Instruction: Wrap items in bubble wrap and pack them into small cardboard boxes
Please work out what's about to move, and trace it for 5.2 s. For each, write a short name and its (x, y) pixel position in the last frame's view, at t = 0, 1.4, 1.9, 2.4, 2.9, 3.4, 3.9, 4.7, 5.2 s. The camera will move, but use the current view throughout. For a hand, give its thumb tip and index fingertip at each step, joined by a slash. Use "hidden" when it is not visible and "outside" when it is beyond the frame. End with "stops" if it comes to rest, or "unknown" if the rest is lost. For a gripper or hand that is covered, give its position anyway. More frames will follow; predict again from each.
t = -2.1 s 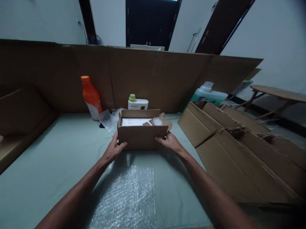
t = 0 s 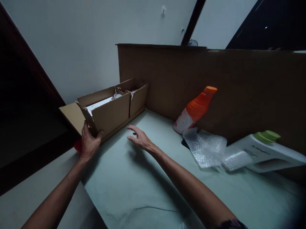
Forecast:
cardboard box with white carton: (106, 113) hidden (162, 147) stops

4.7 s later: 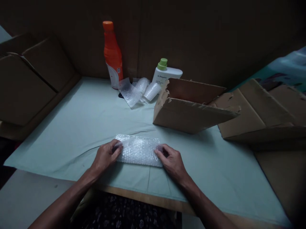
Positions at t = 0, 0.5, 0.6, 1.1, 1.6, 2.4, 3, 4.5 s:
wide bubble wrap sheet: (139, 151) (137, 147) (138, 148) (142, 154) (139, 151) (139, 149) (139, 154) (238, 133)
left hand: (120, 147)/(121, 147) (121, 141)/(117, 139) (120, 142)/(118, 141) (127, 132)/(133, 121) (135, 184)/(141, 168) (131, 156)/(133, 147) (132, 156)/(134, 146) (170, 122)/(177, 104)
right hand: (155, 149)/(157, 154) (155, 145)/(155, 144) (156, 145)/(155, 144) (157, 161)/(156, 147) (150, 166)/(146, 163) (149, 161)/(149, 151) (144, 157)/(141, 152) (226, 137)/(220, 129)

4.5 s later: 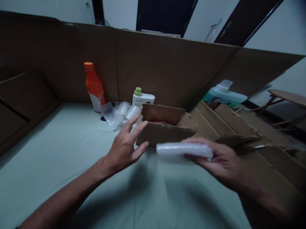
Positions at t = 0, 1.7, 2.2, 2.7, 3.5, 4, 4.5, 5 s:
wide bubble wrap sheet: (184, 151) (148, 135) (148, 135) (148, 135) hidden hidden hidden hidden
cardboard box with cracker packet: (165, 127) (175, 139) (141, 140) (62, 134) (51, 99) (50, 103) stops
cardboard box with red snack bag: (213, 124) (213, 124) (213, 124) (213, 124) (213, 124) (213, 124) (213, 124) (199, 130)
left hand: (145, 143)/(148, 126) (145, 168)/(134, 140) (117, 181)/(100, 152) unknown
right hand: (185, 153)/(180, 146) (183, 154)/(182, 149) (154, 154)/(158, 138) (84, 129)/(86, 116) (65, 120)/(67, 113) (71, 150)/(73, 140) (170, 143)/(167, 135) (199, 133)/(200, 134)

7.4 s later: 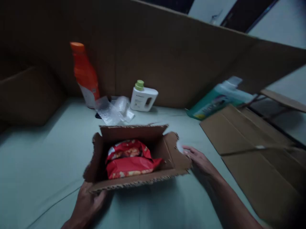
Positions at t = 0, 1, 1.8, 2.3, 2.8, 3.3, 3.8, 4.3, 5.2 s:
cardboard box with red snack bag: (136, 159) (139, 138) (139, 138) (139, 138) (139, 138) (142, 131) (141, 129) stops
narrow bubble wrap strip: (182, 149) (179, 158) (136, 200) (134, 197) (139, 194) (139, 194) (136, 195) outside (142, 201)
left hand: (104, 185)/(100, 191) (107, 177)/(99, 159) (127, 209)/(124, 203) (105, 208)/(104, 201) (104, 168)/(94, 146) (115, 159)/(111, 142) (88, 200)/(86, 183) (104, 185)/(109, 181) (131, 217)/(131, 187)
right hand: (186, 148)/(184, 147) (187, 161)/(184, 153) (177, 196)/(172, 186) (168, 177)/(164, 171) (165, 169)/(167, 152) (159, 156)/(158, 143) (182, 188)/(177, 177) outside/(170, 202) outside

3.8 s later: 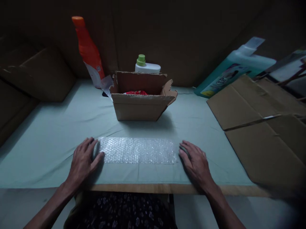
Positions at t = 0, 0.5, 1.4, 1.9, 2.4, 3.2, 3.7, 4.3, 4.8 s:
narrow bubble wrap strip: (138, 151) (145, 169) (141, 152) (139, 146) (139, 144) (142, 158) (141, 154) (171, 110) hidden
left hand: (102, 152)/(100, 142) (112, 141)/(116, 140) (133, 164)/(134, 147) (134, 173)/(138, 164) (136, 160)/(136, 151) (136, 160)/(139, 149) (132, 160)/(126, 145) (124, 113)/(118, 89) (124, 108)/(130, 105)
right hand: (178, 149)/(176, 143) (168, 174)/(165, 156) (156, 184)/(153, 170) (151, 169)/(142, 166) (149, 166)/(144, 161) (149, 160)/(145, 153) (146, 158)/(144, 152) (178, 119)/(178, 107) (148, 94)/(152, 94)

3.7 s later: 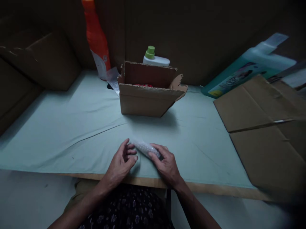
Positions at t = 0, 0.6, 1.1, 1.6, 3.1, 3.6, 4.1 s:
cardboard box with red snack bag: (149, 92) (149, 92) (152, 90) (154, 90) (38, 110) (23, 94) (30, 95)
narrow bubble wrap strip: (145, 148) (185, 102) hidden hidden (49, 89) (49, 89) hidden
left hand: (135, 153)/(129, 139) (131, 105)/(129, 77) (131, 99)/(138, 97) (133, 101)/(140, 98) (55, 138)/(16, 135) unknown
right hand: (149, 153)/(147, 147) (189, 114)/(189, 102) (156, 89)/(160, 89) (155, 89)/(155, 88) (71, 113)/(72, 92) (57, 119)/(49, 103) (75, 138)/(74, 130)

